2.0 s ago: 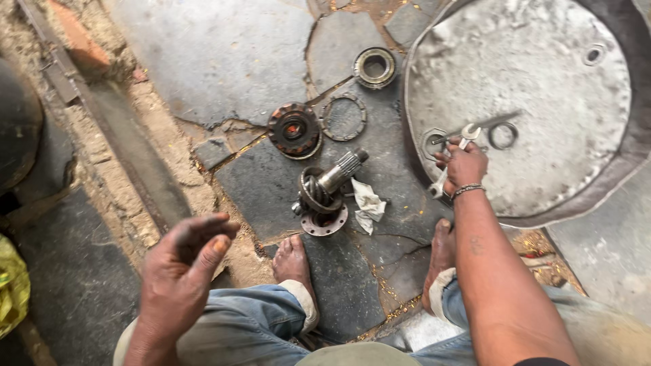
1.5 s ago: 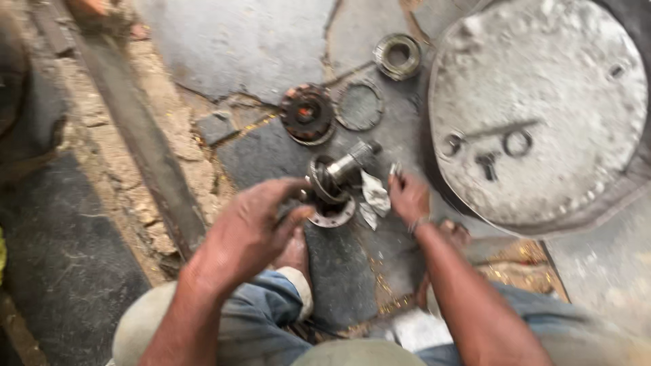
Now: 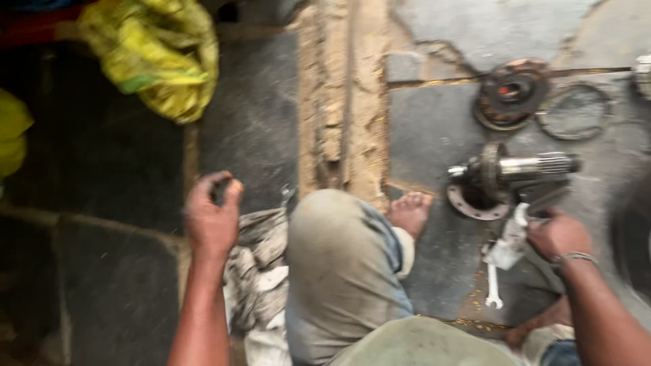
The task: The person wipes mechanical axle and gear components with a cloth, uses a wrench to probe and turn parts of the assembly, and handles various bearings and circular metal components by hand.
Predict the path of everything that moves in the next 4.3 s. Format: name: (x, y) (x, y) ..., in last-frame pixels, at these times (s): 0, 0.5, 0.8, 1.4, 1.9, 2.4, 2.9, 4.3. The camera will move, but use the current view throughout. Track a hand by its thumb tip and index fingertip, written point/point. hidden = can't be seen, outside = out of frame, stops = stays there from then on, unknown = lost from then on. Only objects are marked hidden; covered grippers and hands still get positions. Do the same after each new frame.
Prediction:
small crumpled white scrap: (511, 239) (501, 235) (523, 280) stops
dirty grey ribbed cloth: (259, 259) (244, 252) (96, 273) outside (525, 264) (568, 258) (623, 250) (479, 85)
long white cloth: (267, 330) (267, 330) outside outside (298, 295) (243, 328) hidden hidden
left hand: (237, 184)/(227, 177) (242, 245)/(228, 229) (73, 253)/(40, 245) outside/(310, 313) (288, 296)/(290, 267) (238, 336)/(220, 317) (336, 247)/(376, 198) (492, 94)/(487, 64)
right hand: (531, 223)/(546, 213) (513, 204)/(524, 198) (536, 180)/(544, 169) outside/(345, 256) (392, 326)/(397, 245) (411, 296)/(427, 237) (461, 258)/(487, 218) (513, 209)/(542, 205)

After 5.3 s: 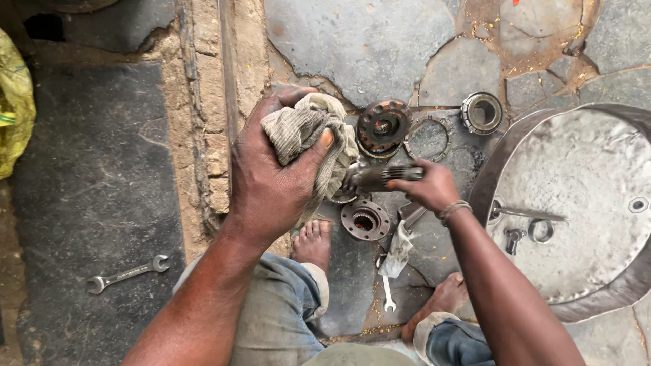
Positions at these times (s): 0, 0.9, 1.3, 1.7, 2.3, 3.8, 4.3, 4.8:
dirty grey ribbed cloth: (311, 142) (312, 145) (309, 141) (312, 142) (309, 144) (459, 363) (496, 300) (493, 309)
splined pinion gear shaft: (381, 177) (399, 188) (418, 186) (418, 186) (418, 186) (418, 186) (418, 186) hidden
smooth steel bearing race ring: (344, 183) (344, 183) (344, 183) (344, 183) (343, 177) hidden outside outside
dark notched round cover with orange marks: (384, 126) (384, 126) (388, 117) (377, 138) (406, 147) stops
left hand: (328, 138)/(313, 100) (327, 140)/(315, 104) (328, 142)/(313, 103) (329, 144)/(314, 104) (327, 146)/(309, 103) outside/(469, 357) (522, 291)/(508, 260) (504, 317)/(527, 279)
right hand: (392, 189)/(406, 174) (420, 191)/(438, 176) (393, 132)/(417, 97) (364, 159)/(372, 144) (334, 213)/(334, 209) outside outside outside

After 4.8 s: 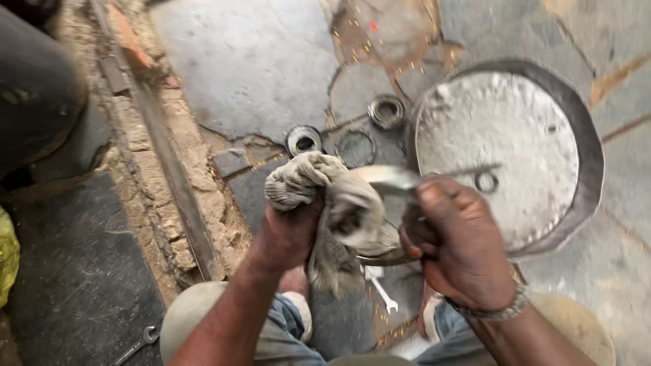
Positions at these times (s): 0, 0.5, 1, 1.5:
dirty grey ribbed cloth: (323, 198) (336, 207) (361, 203) (373, 213)
smooth steel bearing race ring: (384, 213) (346, 230) (381, 147) (397, 147)
left hand: (329, 198)/(332, 173) (345, 206)/(347, 193) (352, 207)/(356, 181) (372, 212)/(374, 187)
right hand: (430, 189)/(417, 202) (382, 199)/(389, 200) (470, 125)/(446, 156) (423, 148)/(422, 148)

